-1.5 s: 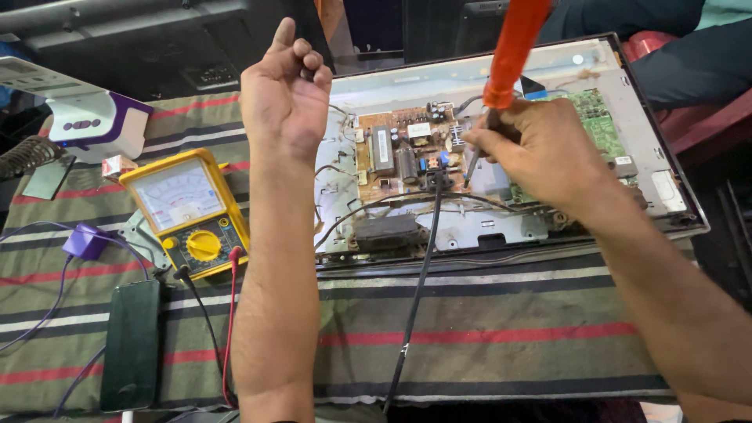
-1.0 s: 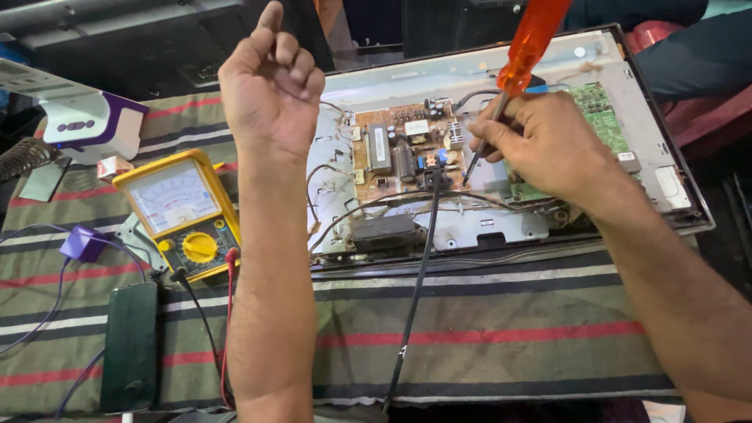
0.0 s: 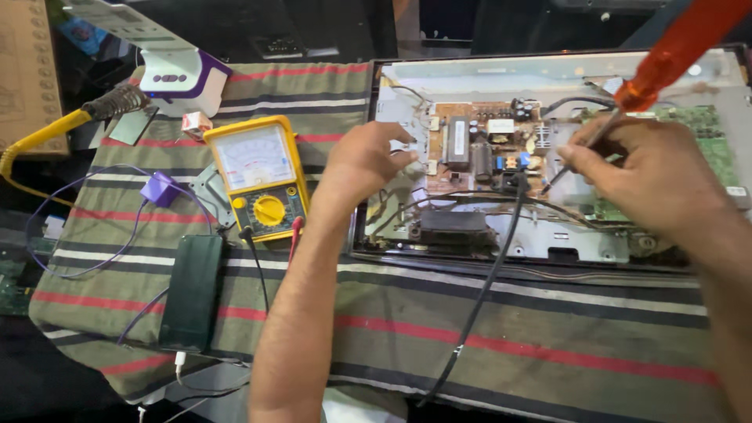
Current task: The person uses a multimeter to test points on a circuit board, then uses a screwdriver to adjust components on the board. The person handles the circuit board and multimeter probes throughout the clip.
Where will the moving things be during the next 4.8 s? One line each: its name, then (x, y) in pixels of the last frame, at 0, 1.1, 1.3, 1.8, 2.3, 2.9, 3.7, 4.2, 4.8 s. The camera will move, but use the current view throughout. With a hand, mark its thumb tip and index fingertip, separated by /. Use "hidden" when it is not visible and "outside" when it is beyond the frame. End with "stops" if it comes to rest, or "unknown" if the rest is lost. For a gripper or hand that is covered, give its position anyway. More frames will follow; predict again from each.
orange-handled screwdriver: (637, 94) (604, 99) (589, 117) (665, 149) (599, 124) (714, 66) (613, 108) (623, 104) (748, 147)
left hand: (415, 155)/(408, 140) (408, 171)/(402, 166) (408, 170)/(401, 167) (406, 171)/(402, 169) (410, 172)/(402, 171) (404, 176)/(404, 173) (413, 178)/(407, 175) (411, 183)/(404, 177) (412, 175)/(407, 173)
right hand: (569, 150)/(575, 154) (551, 147)/(562, 155) (547, 160)/(559, 166) (577, 173)/(575, 180) (554, 164)/(551, 174) (623, 137)/(609, 156) (582, 169)/(572, 193) (585, 157)/(568, 186) (623, 165)/(606, 172)

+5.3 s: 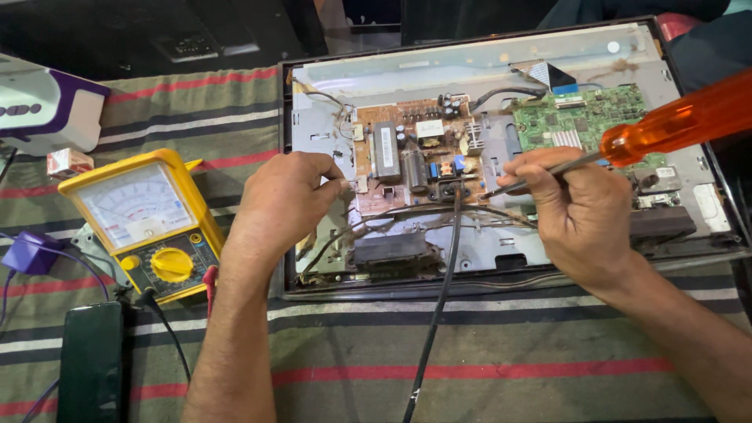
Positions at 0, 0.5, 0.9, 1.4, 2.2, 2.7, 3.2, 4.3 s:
orange-handled screwdriver: (625, 145) (575, 117) (559, 113) (542, 111) (575, 95) (581, 95) (579, 99) (565, 109)
left hand: (343, 183)/(338, 182) (344, 173)/(339, 172) (241, 113)/(243, 89) (264, 126)/(254, 84) (281, 125)/(270, 84) (270, 109)/(270, 80) (275, 111)/(271, 74) (284, 107)/(283, 65)
right hand: (524, 170)/(518, 171) (499, 164)/(497, 164) (492, 160)/(482, 159) (495, 160)/(494, 157) (583, 102)/(542, 76) (573, 88)/(563, 44) (614, 19)/outside (610, 8)/outside

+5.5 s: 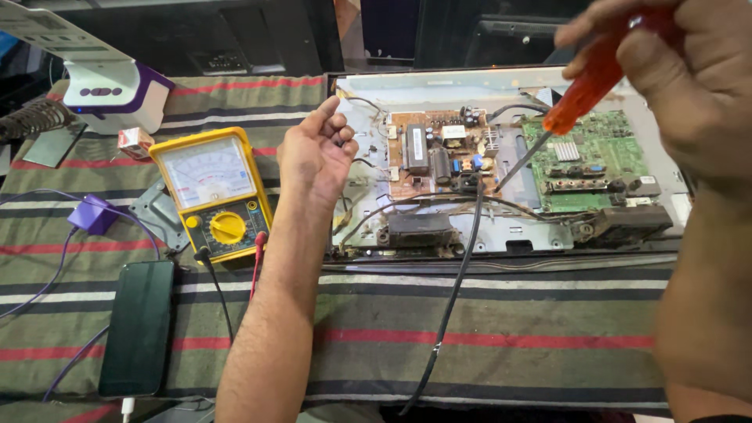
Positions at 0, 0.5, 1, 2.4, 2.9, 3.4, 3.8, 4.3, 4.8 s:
orange-handled screwdriver: (563, 118) (564, 115) (577, 111) (565, 114) (564, 120) (565, 115) (563, 116) (557, 111) (666, 49)
left hand: (321, 107)/(337, 98) (316, 94)/(339, 99) (329, 99)/(345, 94) (338, 98)/(345, 105) (343, 101)/(352, 103) (349, 104)/(357, 104) (356, 105)/(366, 102) (373, 108)/(380, 110) (404, 124)/(417, 127)
right hand: (563, 57)/(572, 49) (571, 56)/(579, 48) (593, 42)/(605, 35) (606, 22)/(618, 20) (574, 56)/(584, 58) (575, 52)/(588, 53) (615, 47)/(600, 29) (561, 89)/(573, 51) (749, 67)/(688, 35)

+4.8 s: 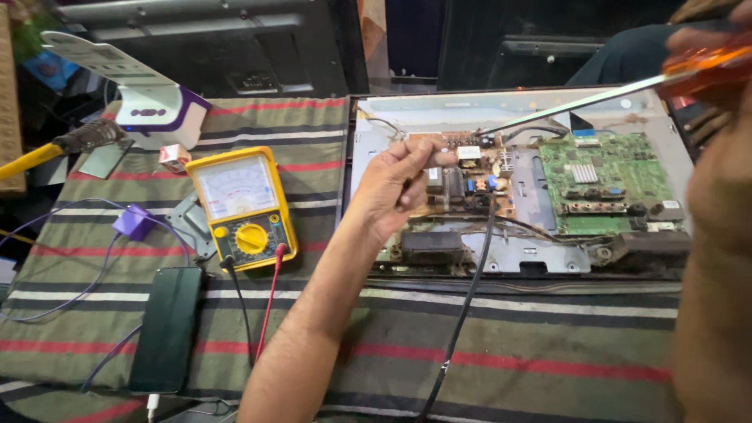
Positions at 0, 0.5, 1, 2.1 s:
orange-handled screwdriver: (681, 75) (608, 90) (592, 97) (577, 53)
left hand: (423, 143)/(435, 147) (425, 140)/(437, 147) (425, 140)/(432, 153) (358, 151)/(358, 122)
right hand: outside/(705, 62) (677, 85)/(664, 57) (649, 88)/(651, 59) (597, 20)/outside

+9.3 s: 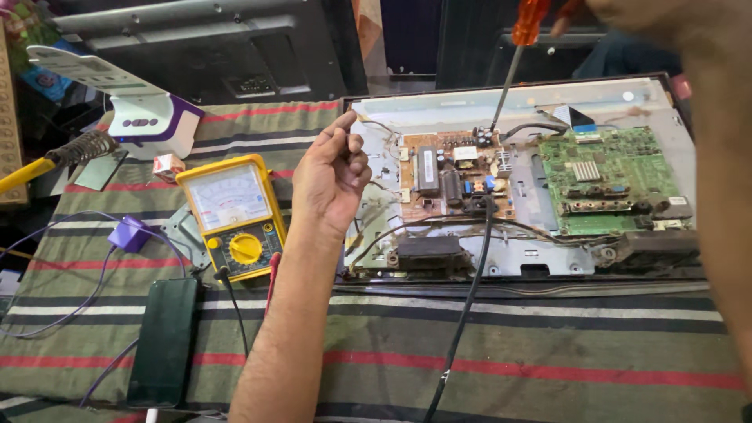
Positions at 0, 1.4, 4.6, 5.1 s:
left hand: (337, 130)/(350, 116) (335, 125)/(343, 99) (338, 116)/(366, 134) (359, 132)/(378, 123)

